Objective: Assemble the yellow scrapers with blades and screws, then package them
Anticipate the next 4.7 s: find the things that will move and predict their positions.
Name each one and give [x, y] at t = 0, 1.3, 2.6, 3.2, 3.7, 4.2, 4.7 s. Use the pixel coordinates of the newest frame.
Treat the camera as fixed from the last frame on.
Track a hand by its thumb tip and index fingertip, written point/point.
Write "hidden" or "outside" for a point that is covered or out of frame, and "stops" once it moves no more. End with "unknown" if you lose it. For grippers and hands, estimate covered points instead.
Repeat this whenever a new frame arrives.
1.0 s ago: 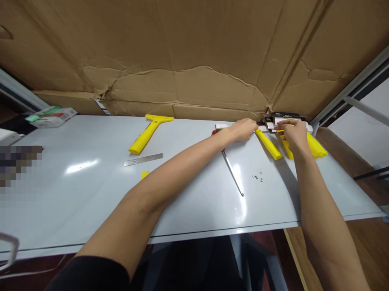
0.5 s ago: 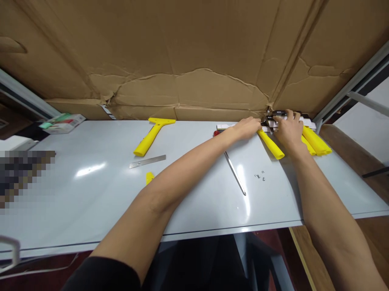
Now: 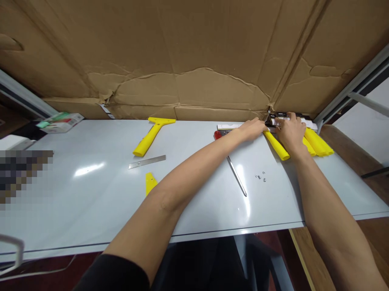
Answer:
yellow scraper handle: [151, 136] [152, 137] [135, 132] [148, 138] [142, 143] [161, 150] [172, 167]
steel scraper blade: [147, 162] [147, 162] [147, 162] [160, 163] [170, 165] [197, 146] [190, 152]
yellow clamp plate: [150, 184] [150, 184] [141, 191] [169, 182] [188, 176] stops
yellow scraper with card sleeve: [305, 142] [288, 140] stops
left hand: [256, 130]/[267, 133] [175, 122]/[165, 121] [151, 124]/[152, 120] [157, 123]/[158, 134] [157, 128]/[155, 134] [175, 142]/[173, 136] [190, 154]/[189, 149]
right hand: [277, 127]/[277, 121] [235, 138]/[232, 139] [160, 234]/[145, 208] [161, 171]/[158, 162] [190, 164]/[186, 162] [210, 153]/[210, 153] [198, 168]/[205, 162]

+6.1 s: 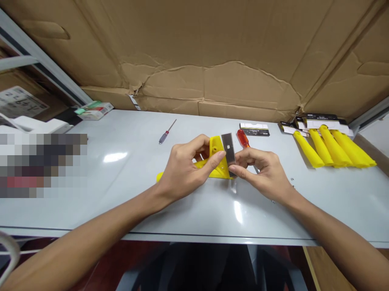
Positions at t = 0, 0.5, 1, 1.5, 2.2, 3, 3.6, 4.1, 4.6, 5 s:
yellow scraper handle: [199, 164] [198, 164] [199, 162] [200, 161] [202, 162] [203, 163] [202, 162] [202, 161] [197, 156] [198, 158]
steel scraper blade: [229, 154] [222, 151] [223, 149] [252, 172] [248, 174] [251, 130] [242, 139] [240, 141] [231, 156] [223, 158]
left hand: [223, 153]/[215, 157] [226, 151]/[215, 156] [224, 151]/[211, 155] [225, 155]/[213, 156] [224, 158]/[215, 157] [221, 158]/[219, 154] [221, 157]/[219, 154] [222, 157]/[218, 153] [219, 148]/[223, 140] [225, 155]/[223, 154]
right hand: [230, 172]/[232, 167] [234, 174]/[223, 152] [245, 158]/[241, 156] [260, 163]/[250, 160] [253, 162]/[248, 157] [242, 153]/[242, 149] [237, 155]/[239, 155] [236, 156]/[239, 156] [224, 177]/[235, 172] [223, 178]/[227, 175]

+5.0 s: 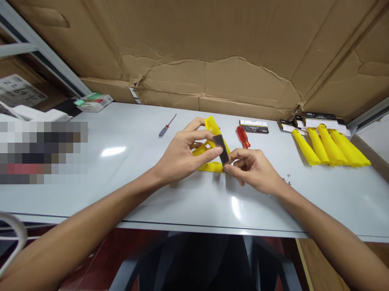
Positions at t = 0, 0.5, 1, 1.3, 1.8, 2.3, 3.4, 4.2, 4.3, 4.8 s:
yellow scraper handle: [198, 150] [195, 147] [196, 149] [196, 150] [196, 150] [191, 151] [204, 157] [197, 164] [198, 165] [184, 145]
steel scraper blade: [222, 151] [219, 148] [220, 150] [221, 152] [222, 152] [218, 153] [237, 147] [226, 154] [226, 155] [204, 126]
left hand: [224, 149]/[222, 148] [219, 143]/[216, 145] [219, 145]/[216, 147] [218, 145]/[216, 149] [218, 149]/[217, 151] [214, 144]/[210, 152] [226, 156]/[230, 136] [234, 153]/[223, 153] [234, 152]/[224, 154] [210, 124]/[204, 126]
right hand: [221, 171]/[226, 169] [226, 162]/[226, 163] [231, 164]/[228, 164] [232, 163]/[229, 162] [233, 165]/[231, 164] [235, 163]/[221, 155] [234, 151]/[230, 145] [226, 157]/[224, 156] [226, 156]/[224, 157] [215, 175]/[212, 167]

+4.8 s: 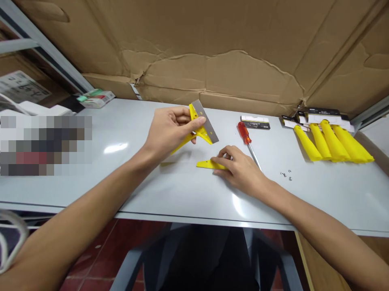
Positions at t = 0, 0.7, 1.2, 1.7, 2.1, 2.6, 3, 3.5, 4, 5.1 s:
yellow scraper handle: [186, 140] [195, 155] [195, 158] [195, 158] [196, 158] [196, 158] [197, 158] [196, 153] [201, 151] [207, 155]
steel scraper blade: [205, 121] [218, 145] [218, 149] [220, 149] [222, 151] [222, 150] [222, 150] [226, 145] [230, 147] [232, 153]
yellow clamp plate: [211, 164] [246, 137] [233, 151] [226, 152] [219, 153] [217, 151] [217, 151] [220, 146] [223, 147] [226, 152]
left hand: [211, 119]/[205, 122] [223, 144]/[214, 148] [223, 149]/[217, 150] [218, 133]/[216, 149] [216, 131]/[214, 149] [215, 131]/[213, 149] [215, 132]/[216, 151] [223, 148]/[227, 147] [223, 150]/[229, 149] [225, 154]/[223, 156]
right hand: [216, 170]/[213, 163] [240, 146]/[250, 139] [233, 153]/[236, 136] [227, 153]/[231, 145] [222, 153]/[225, 142] [222, 152]/[222, 150] [223, 151]/[222, 152] [223, 147]/[228, 136] [229, 148]/[224, 145] [281, 173]/[281, 174]

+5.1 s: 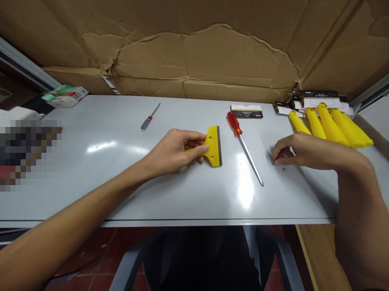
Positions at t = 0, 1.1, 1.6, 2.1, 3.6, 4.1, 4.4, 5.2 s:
yellow scraper handle: [191, 151] [176, 154] [178, 156] [178, 149] [188, 195] stops
steel scraper blade: [219, 146] [233, 160] [232, 159] [229, 153] [234, 170] stops
yellow clamp plate: [213, 146] hidden hidden hidden [226, 170] stops
small metal screw: [274, 162] [225, 171] [225, 168] hidden [223, 162] stops
left hand: [211, 149]/[211, 151] [203, 178]/[220, 173] [207, 176]/[224, 176] [212, 162]/[218, 162] [230, 181]/[223, 168] stops
right hand: [275, 163]/[276, 164] [225, 171]/[225, 171] [221, 174]/[225, 163] [236, 148]/[239, 143] [228, 164]/[226, 163] [229, 166]/[225, 160] [229, 167]/[225, 163] [233, 160]/[227, 151]

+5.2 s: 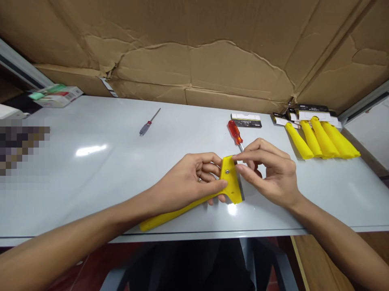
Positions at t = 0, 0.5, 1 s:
yellow scraper handle: [193, 204] [194, 204] [193, 185]
left hand: [235, 193]/[228, 178] [238, 194]/[230, 178] [229, 179]/[228, 178]
right hand: [237, 170]/[232, 161] [228, 173]/[223, 157] [225, 179]/[225, 162]

